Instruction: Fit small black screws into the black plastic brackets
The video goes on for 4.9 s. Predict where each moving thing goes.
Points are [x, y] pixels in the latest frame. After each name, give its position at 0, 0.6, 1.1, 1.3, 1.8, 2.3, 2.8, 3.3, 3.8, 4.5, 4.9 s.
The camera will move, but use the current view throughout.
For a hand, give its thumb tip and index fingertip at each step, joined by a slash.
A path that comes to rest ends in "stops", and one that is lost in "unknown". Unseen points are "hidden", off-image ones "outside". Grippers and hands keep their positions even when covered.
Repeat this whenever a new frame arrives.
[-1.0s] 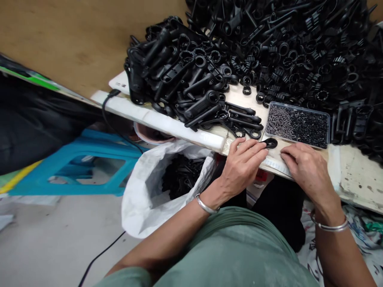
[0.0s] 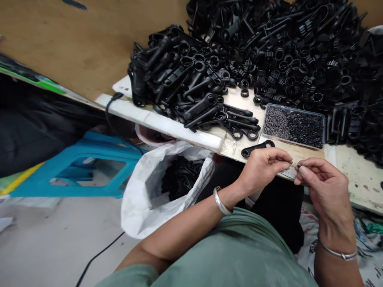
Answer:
black plastic bracket: [258, 148] [258, 148] [258, 148] [258, 148] [277, 162] [277, 163] [277, 163] [275, 162] [274, 161] [275, 161] [282, 159]
small black screw: [295, 166] [290, 166] [290, 166] [287, 166] [292, 167] [287, 164] hidden hidden hidden hidden hidden
left hand: [290, 166]/[293, 164] [290, 168]/[290, 167] [287, 167]/[290, 169] [274, 162]/[279, 162] [269, 163]/[275, 160] [275, 165]/[277, 161] [275, 165]/[278, 161] [274, 168]/[280, 168] [271, 167]/[280, 167] [274, 168]/[279, 161] [274, 174]/[284, 167]
right hand: [298, 169]/[301, 163] [290, 168]/[291, 166] [289, 171]/[286, 168] [289, 170]/[286, 170] [294, 170]/[290, 171] [289, 170]/[286, 168] [285, 167]/[289, 177] [285, 166]/[288, 175] [283, 165]/[288, 176] [287, 166]/[299, 152] [281, 163]/[292, 153]

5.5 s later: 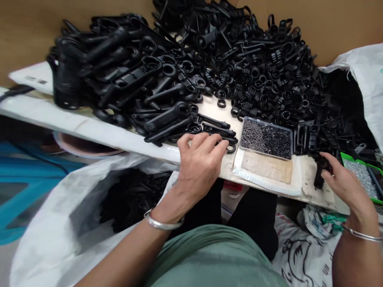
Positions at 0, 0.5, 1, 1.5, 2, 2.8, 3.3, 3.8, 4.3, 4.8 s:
black plastic bracket: [320, 171] [311, 172] stops
black plastic bracket: hidden hidden [204, 143] [222, 150] [252, 169] [257, 168] [258, 170] [257, 171] [264, 174] [265, 175]
left hand: [225, 148]/[230, 146] [224, 147]/[225, 152] [217, 159]/[218, 164] [208, 154]/[215, 152] [242, 163]/[245, 161] [252, 173]/[247, 170] [252, 173]/[248, 173] [253, 175]/[250, 171] [254, 181]/[257, 176] [258, 184]/[260, 176]
right hand: [323, 170]/[320, 154] [320, 170]/[324, 159] [242, 159]/[239, 153] [232, 159]/[232, 159] [259, 168]/[263, 176] [270, 167]/[267, 165] [260, 174]/[260, 181] [261, 179]/[260, 182] [264, 180]/[265, 192] [268, 182]/[268, 188]

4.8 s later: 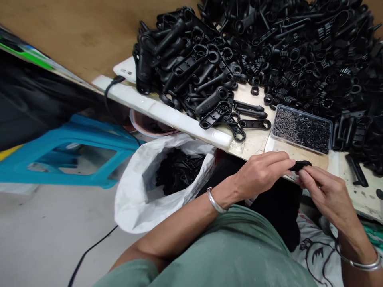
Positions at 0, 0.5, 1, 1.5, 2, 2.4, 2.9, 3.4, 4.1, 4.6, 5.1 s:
black plastic bracket: [298, 166] [302, 168] [304, 167] [301, 161] [301, 163] [301, 165] [284, 155] [288, 156] stops
left hand: [293, 172]/[294, 165] [296, 175]/[297, 167] [297, 173]/[299, 165] [297, 170]/[295, 161] [294, 171]/[298, 166] [297, 170]/[297, 165] [281, 159]/[277, 157] [297, 131]/[293, 140] [293, 129]/[291, 137] [305, 133]/[297, 129] [313, 142]/[300, 137]
right hand: [301, 173]/[299, 179] [303, 174]/[302, 185] [302, 176]/[300, 181] [311, 169]/[319, 152] [303, 168]/[302, 153] [303, 172]/[300, 155] [316, 159]/[315, 152] [303, 133]/[301, 137] [307, 136]/[303, 137] [309, 136]/[308, 135] [308, 149]/[309, 145]

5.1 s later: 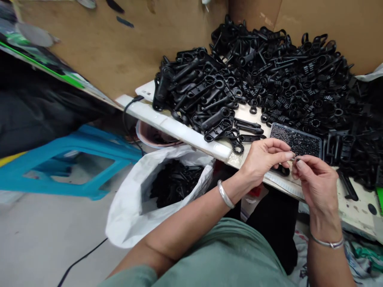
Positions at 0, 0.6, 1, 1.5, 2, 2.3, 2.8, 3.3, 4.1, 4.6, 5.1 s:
small black screw: [297, 158] [295, 162] [297, 165] [294, 170] [294, 172] [294, 173] [295, 170] [294, 169] [287, 175] hidden hidden
left hand: [299, 156]/[289, 151] [303, 165]/[292, 158] [299, 168]/[294, 163] [295, 167]/[289, 164] [296, 169]/[289, 165] [298, 169]/[290, 165] [299, 172]/[294, 169] [292, 170]/[295, 171] [271, 175]/[276, 174] [272, 178]/[278, 177] [275, 182]/[278, 184]
right hand: [296, 162]/[298, 159] [294, 166]/[298, 161] [298, 169]/[298, 165] [295, 173]/[297, 168] [293, 175]/[299, 171] [294, 174]/[299, 171] [294, 172]/[296, 171] [294, 170]/[292, 170] [289, 177]/[287, 178] [283, 181]/[284, 180] unknown

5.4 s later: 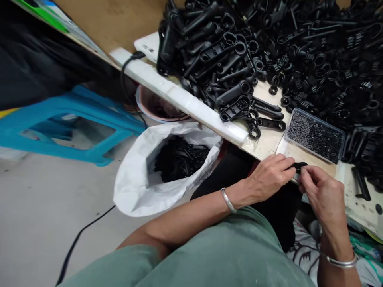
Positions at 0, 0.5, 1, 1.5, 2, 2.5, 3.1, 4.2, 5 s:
black plastic bracket: [297, 167] [297, 165] [295, 165] [309, 171] [326, 182] [353, 182] hidden [364, 184] [364, 184]
black plastic bracket: [271, 124] [271, 124] [271, 124] [271, 124] [271, 124] [271, 124] [275, 128] [303, 156] [297, 161]
left hand: [293, 173]/[292, 173] [293, 172]/[292, 172] [293, 172]/[291, 172] [301, 180]/[306, 177] [310, 197]/[314, 185] [267, 132]/[264, 135] [263, 125]/[264, 131] [296, 160]/[297, 166] [288, 161]/[284, 164]
right hand: [301, 170]/[298, 174] [300, 169]/[300, 178] [298, 168]/[299, 176] [309, 174]/[317, 165] [325, 183]/[327, 170] [359, 178]/[360, 164] [352, 175]/[351, 167] [307, 163]/[299, 161] [309, 170]/[301, 168]

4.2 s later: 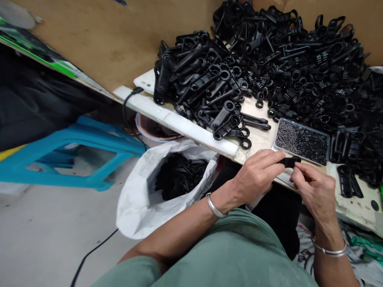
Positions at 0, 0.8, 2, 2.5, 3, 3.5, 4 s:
left hand: [281, 167]/[284, 172] [279, 167]/[275, 171] [287, 137]/[292, 144] [300, 149]/[296, 144] [308, 156]/[297, 151] [308, 158]/[298, 154] [294, 141]/[282, 137]
right hand: [295, 168]/[289, 167] [299, 174]/[293, 173] [316, 146]/[314, 146] [309, 158]/[309, 153] [306, 162]/[310, 158] [301, 161]/[306, 158] [302, 163]/[302, 160]

